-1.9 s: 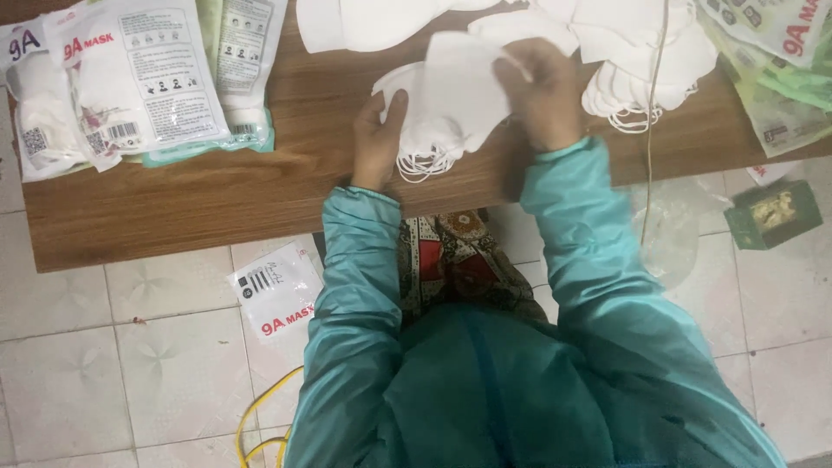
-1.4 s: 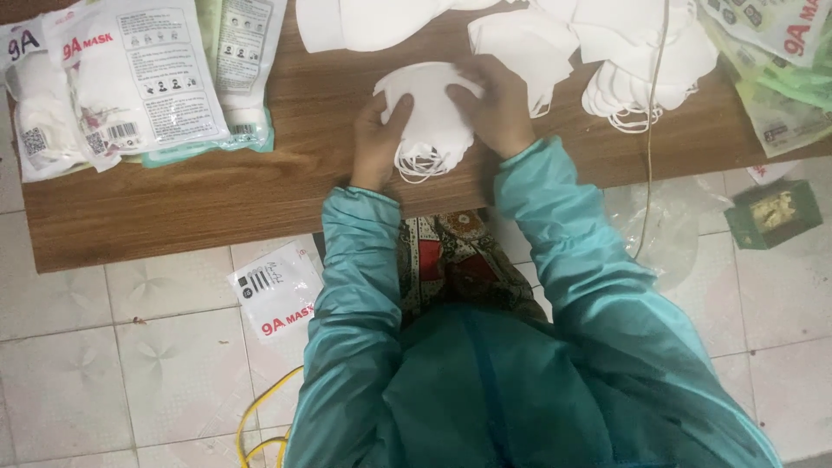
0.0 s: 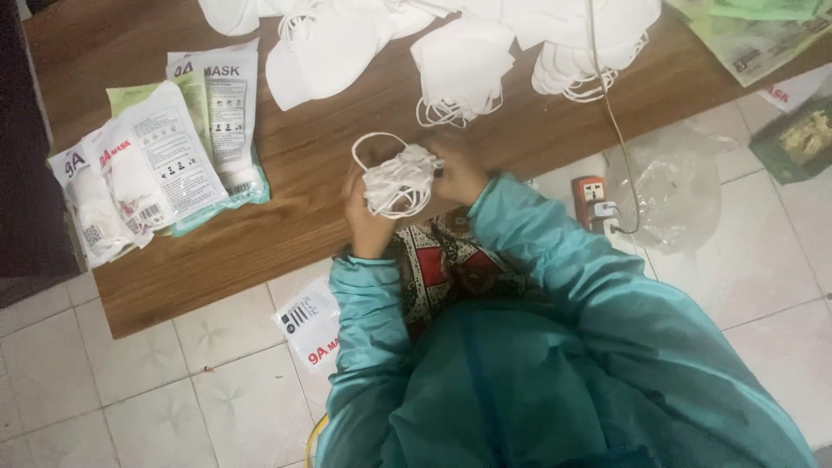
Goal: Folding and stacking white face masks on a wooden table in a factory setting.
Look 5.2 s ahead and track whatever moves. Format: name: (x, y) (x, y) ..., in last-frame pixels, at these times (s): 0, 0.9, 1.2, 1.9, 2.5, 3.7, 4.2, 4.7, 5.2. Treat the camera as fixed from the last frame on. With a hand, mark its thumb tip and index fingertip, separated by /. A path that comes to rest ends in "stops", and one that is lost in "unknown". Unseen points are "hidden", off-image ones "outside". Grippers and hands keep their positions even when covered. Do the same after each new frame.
stack of folded white face masks: (398, 181) (394, 158) (405, 167) (390, 183) (400, 178) stops
left hand: (406, 186)/(379, 168) (405, 169)/(372, 149) (420, 216)/(378, 151) (372, 160)/(376, 157) stops
right hand: (406, 180)/(407, 137) (407, 165)/(408, 130) (415, 185)/(411, 150) (446, 139)/(421, 127) (428, 162)/(416, 142) (419, 180)/(412, 158) (423, 190)/(415, 161) (419, 184)/(408, 154) (423, 174)/(410, 160)

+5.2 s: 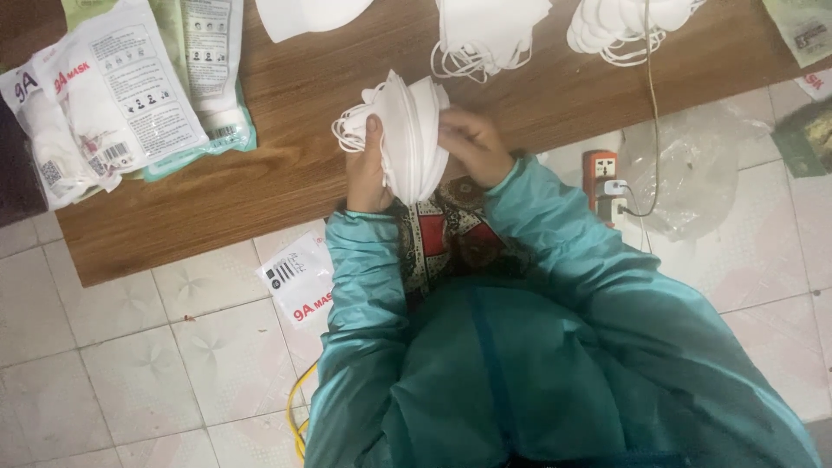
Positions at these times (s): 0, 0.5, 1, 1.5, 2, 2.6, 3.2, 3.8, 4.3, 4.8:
left hand: (373, 119)/(380, 107) (376, 119)/(382, 107) (378, 120)/(383, 108) (380, 123)/(386, 113) (382, 121)/(391, 108) (382, 117)/(390, 108) (386, 117)/(390, 109) (385, 119)/(390, 111) (389, 123)/(387, 107) (399, 131)/(388, 104)
right hand: (436, 137)/(423, 120) (433, 136)/(439, 81) (442, 127)/(440, 89) (437, 143)/(432, 111) (444, 132)/(433, 112) (443, 134)/(432, 110) (443, 135)/(434, 106) (448, 127)/(435, 96) (437, 127)/(434, 87) (437, 126)/(468, 54)

